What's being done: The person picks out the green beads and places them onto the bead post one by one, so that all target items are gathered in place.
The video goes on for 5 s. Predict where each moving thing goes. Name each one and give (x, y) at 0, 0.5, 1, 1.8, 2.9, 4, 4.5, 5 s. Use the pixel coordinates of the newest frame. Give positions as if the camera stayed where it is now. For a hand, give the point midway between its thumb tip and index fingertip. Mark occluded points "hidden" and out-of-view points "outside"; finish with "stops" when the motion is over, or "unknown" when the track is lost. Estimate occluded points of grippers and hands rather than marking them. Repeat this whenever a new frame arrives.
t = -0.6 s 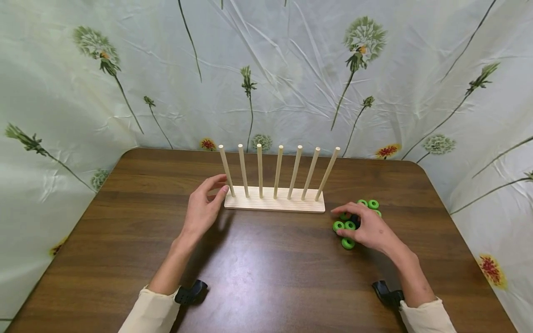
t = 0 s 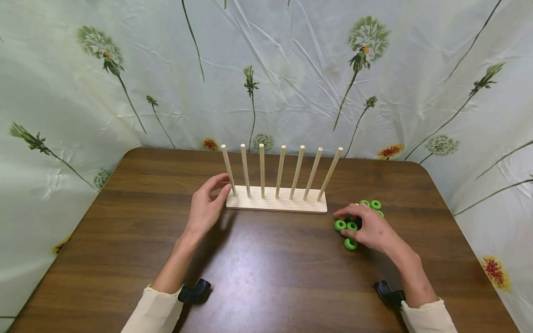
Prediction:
green wooden bead: (340, 225) (339, 217) (341, 209) (335, 199) (335, 189) (328, 186) (322, 183) (316, 180)
right hand: (337, 227) (337, 217) (337, 211) (333, 200) (334, 189) (327, 188) (322, 184) (315, 182)

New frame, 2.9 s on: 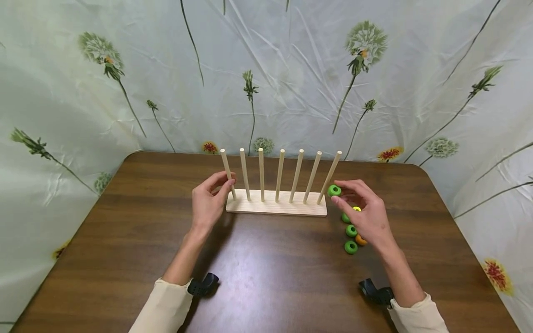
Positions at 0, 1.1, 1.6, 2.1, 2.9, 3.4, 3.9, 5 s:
green wooden bead: (334, 191) (327, 189) (322, 185) (316, 183) (310, 177) (303, 173) (299, 170) (293, 161)
right hand: (333, 192) (327, 191) (322, 187) (315, 185) (309, 178) (302, 176) (298, 172) (292, 162)

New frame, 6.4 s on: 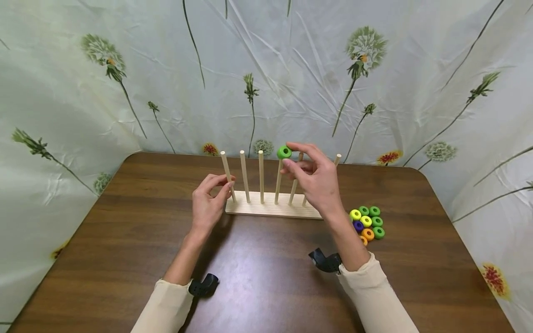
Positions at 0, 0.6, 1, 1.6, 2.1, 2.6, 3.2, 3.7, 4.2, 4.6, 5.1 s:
green wooden bead: (284, 153) (276, 201) stops
right hand: (283, 154) (285, 157) (293, 159) (303, 170) (310, 178) (317, 184) (329, 188) (333, 194) (341, 202) (344, 207) (343, 213)

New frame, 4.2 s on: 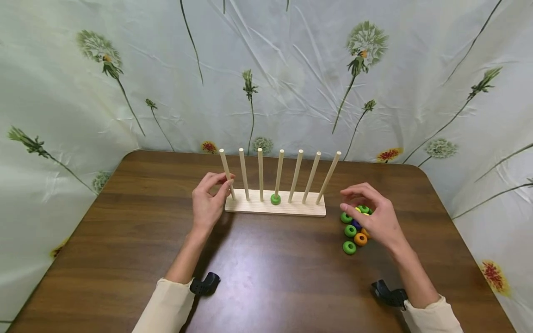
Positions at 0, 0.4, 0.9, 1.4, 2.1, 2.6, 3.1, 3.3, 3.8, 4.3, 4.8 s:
green wooden bead: (346, 217) (346, 217) (346, 217) (346, 217) (346, 217) (346, 217) (345, 209) (345, 206) (345, 201) (342, 196) (341, 190)
right hand: (341, 200) (344, 205) (343, 211) (340, 215) (342, 216) (342, 215) (343, 205) (343, 202) (342, 200) (337, 197) (339, 192)

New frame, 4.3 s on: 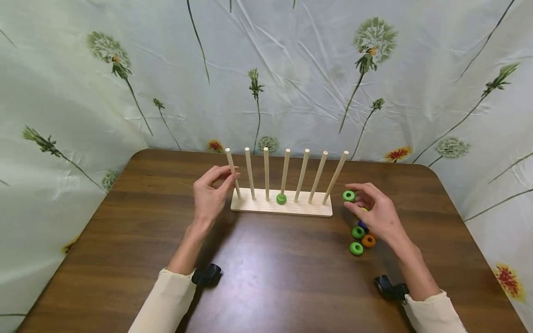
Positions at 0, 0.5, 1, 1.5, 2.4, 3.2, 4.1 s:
green wooden bead: (349, 196) (348, 190) (344, 188) (340, 186) (331, 182) (323, 178) (311, 171)
right hand: (344, 197) (345, 192) (343, 189) (339, 187) (331, 186) (322, 181) (310, 175)

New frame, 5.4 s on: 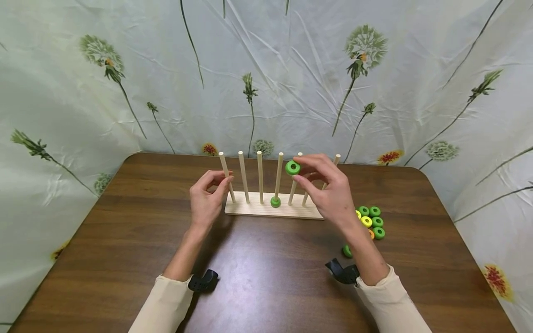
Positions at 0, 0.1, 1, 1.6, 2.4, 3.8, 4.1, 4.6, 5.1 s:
green wooden bead: (292, 167) (292, 167) (288, 160) (285, 156) (281, 153) (276, 198) stops
right hand: (293, 170) (291, 169) (286, 161) (283, 157) (280, 154) (295, 165) (302, 171) (310, 179) (321, 185)

